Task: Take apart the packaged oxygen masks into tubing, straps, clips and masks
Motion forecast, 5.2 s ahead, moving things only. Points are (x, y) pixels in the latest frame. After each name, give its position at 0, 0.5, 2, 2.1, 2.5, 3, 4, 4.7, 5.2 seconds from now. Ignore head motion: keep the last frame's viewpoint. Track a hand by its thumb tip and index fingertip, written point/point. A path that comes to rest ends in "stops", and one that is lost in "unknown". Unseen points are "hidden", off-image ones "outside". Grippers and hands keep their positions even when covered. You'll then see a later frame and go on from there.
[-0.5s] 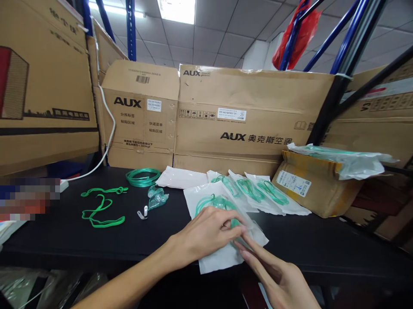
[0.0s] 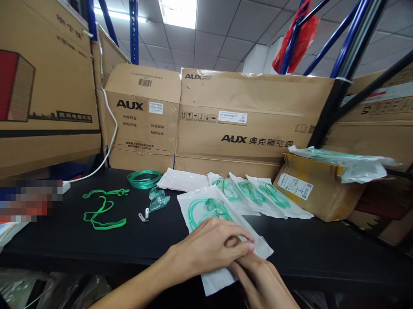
white and clear packaging pouch: (219, 225) (210, 228) (276, 192) (280, 195) stops
coiled green tubing with mask: (209, 216) (205, 221) (273, 188) stops
clear green oxygen mask: (159, 203) (159, 203) (159, 203) (159, 203) (159, 203) (155, 203) (196, 227) (206, 233) (208, 225)
left hand: (252, 249)/(255, 244) (224, 272)/(242, 257) unknown

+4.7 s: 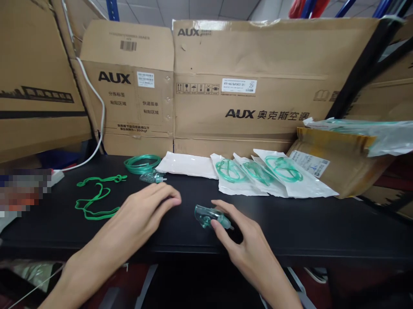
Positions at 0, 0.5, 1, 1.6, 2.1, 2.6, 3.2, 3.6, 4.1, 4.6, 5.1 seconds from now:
clear green oxygen mask: (212, 216) (215, 208) (217, 211) (221, 210) (219, 212) (218, 214) (219, 218) (220, 219) (216, 217) (214, 211) (216, 217)
metal nose clip: hidden hidden (209, 213) (212, 207) (208, 207) (207, 207) (220, 201) (225, 206) (217, 216) (218, 209) (214, 221)
left hand: (177, 197)/(177, 203) (201, 202)/(203, 208) (203, 206)/(210, 205) (206, 204)/(214, 202) (210, 205)/(208, 198) (211, 192)/(199, 209) (222, 203)/(219, 208) (223, 213)/(220, 212) (211, 220)/(214, 219) (217, 211)/(214, 212) (212, 219)/(213, 231)
right hand: (214, 218)/(209, 201) (209, 210)/(207, 199) (210, 208)/(207, 198) (214, 206)/(210, 200) (213, 209)/(210, 202) (212, 211)/(214, 204) (218, 204)/(222, 196) (221, 206)/(224, 207) (222, 211)/(224, 219) (220, 205)/(224, 214) (219, 216)/(224, 225)

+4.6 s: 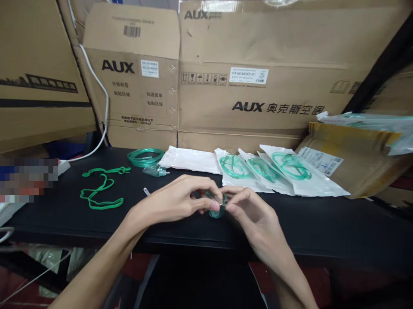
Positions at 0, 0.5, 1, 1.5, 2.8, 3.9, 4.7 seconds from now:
clear green oxygen mask: (217, 207) (220, 213) (219, 220) (220, 226) (218, 220) (224, 224) (222, 224)
metal nose clip: (223, 205) (218, 218) (218, 216) (221, 223) (220, 212) (224, 216) (222, 219)
left hand: (222, 206)/(219, 208) (217, 215)/(218, 227) (219, 222)/(224, 220) (220, 223)/(224, 228) (218, 214)/(218, 212) (224, 219)/(220, 216) (222, 220)/(217, 221)
right hand: (226, 201)/(230, 210) (224, 212)/(230, 221) (221, 214)/(225, 209) (222, 221)/(224, 219) (220, 214)/(218, 209) (218, 220)/(219, 217) (220, 221)/(217, 222)

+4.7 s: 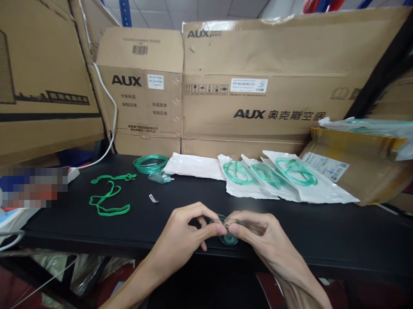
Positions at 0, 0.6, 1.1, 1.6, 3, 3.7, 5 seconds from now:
clear green oxygen mask: (227, 232) (225, 220) (223, 222) (223, 222) (221, 227) (223, 232) (223, 237)
metal nose clip: (226, 226) hidden hidden hidden (219, 222) (224, 228) (226, 250)
left hand: (227, 227)/(222, 228) (156, 192)/(157, 186) unknown
right hand: (225, 229)/(222, 229) (224, 218)/(221, 218) (223, 222)/(221, 216) (222, 225)/(219, 218) (222, 225)/(220, 221) (224, 232)/(223, 232) (225, 250)/(228, 254)

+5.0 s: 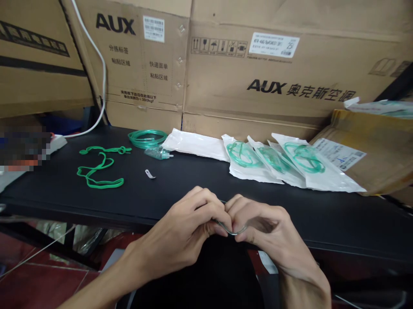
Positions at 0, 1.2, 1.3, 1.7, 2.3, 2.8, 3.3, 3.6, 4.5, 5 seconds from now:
metal nose clip: (232, 233) (233, 235) (233, 233) (233, 234) hidden hidden (224, 232) (224, 232) (224, 233) (233, 242)
left hand: (216, 219)/(228, 232) (229, 231)/(233, 230) (227, 229)/(232, 233) (215, 214)/(233, 223) (206, 217)/(227, 233) (208, 217)/(224, 232) (215, 227)/(228, 232) (220, 235)/(227, 235) (219, 239)/(225, 236) (226, 242)/(230, 243)
right hand: (231, 233)/(236, 238) (233, 235)/(235, 241) (233, 235)/(234, 239) (231, 236)/(237, 238) (232, 240)/(226, 245) (230, 240)/(219, 247) (233, 245)/(224, 253) (236, 247)/(225, 259) (232, 230)/(230, 232) (231, 243)/(233, 243)

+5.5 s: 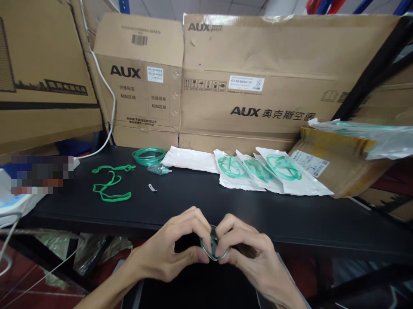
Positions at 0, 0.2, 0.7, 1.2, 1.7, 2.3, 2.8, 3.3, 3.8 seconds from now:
clear green oxygen mask: (214, 244) (211, 238) (206, 220) (206, 222) (209, 221) (213, 209) (215, 201) (217, 203) (250, 198)
metal nose clip: (214, 257) (208, 246) (205, 228) (205, 231) (206, 228) (210, 208) (213, 196) (215, 196) (245, 191)
green elastic strap: (110, 189) (110, 189) (110, 189) (110, 189) (110, 189) (110, 189) (110, 189) (116, 196) (194, 203)
left hand: (213, 255)/(210, 253) (212, 241)/(207, 244) (205, 224)/(204, 230) (205, 227)/(206, 234) (207, 226)/(207, 225) (206, 213)/(209, 217) (160, 180)/(163, 182) (116, 169)/(118, 173) (199, 202)/(196, 209)
right hand: (215, 256)/(216, 262) (213, 244)/(212, 251) (209, 223)/(207, 234) (209, 228)/(208, 239) (208, 230)/(212, 220) (215, 218)/(215, 199) (218, 205)/(214, 193) (218, 205)/(214, 193) (250, 200)/(246, 187)

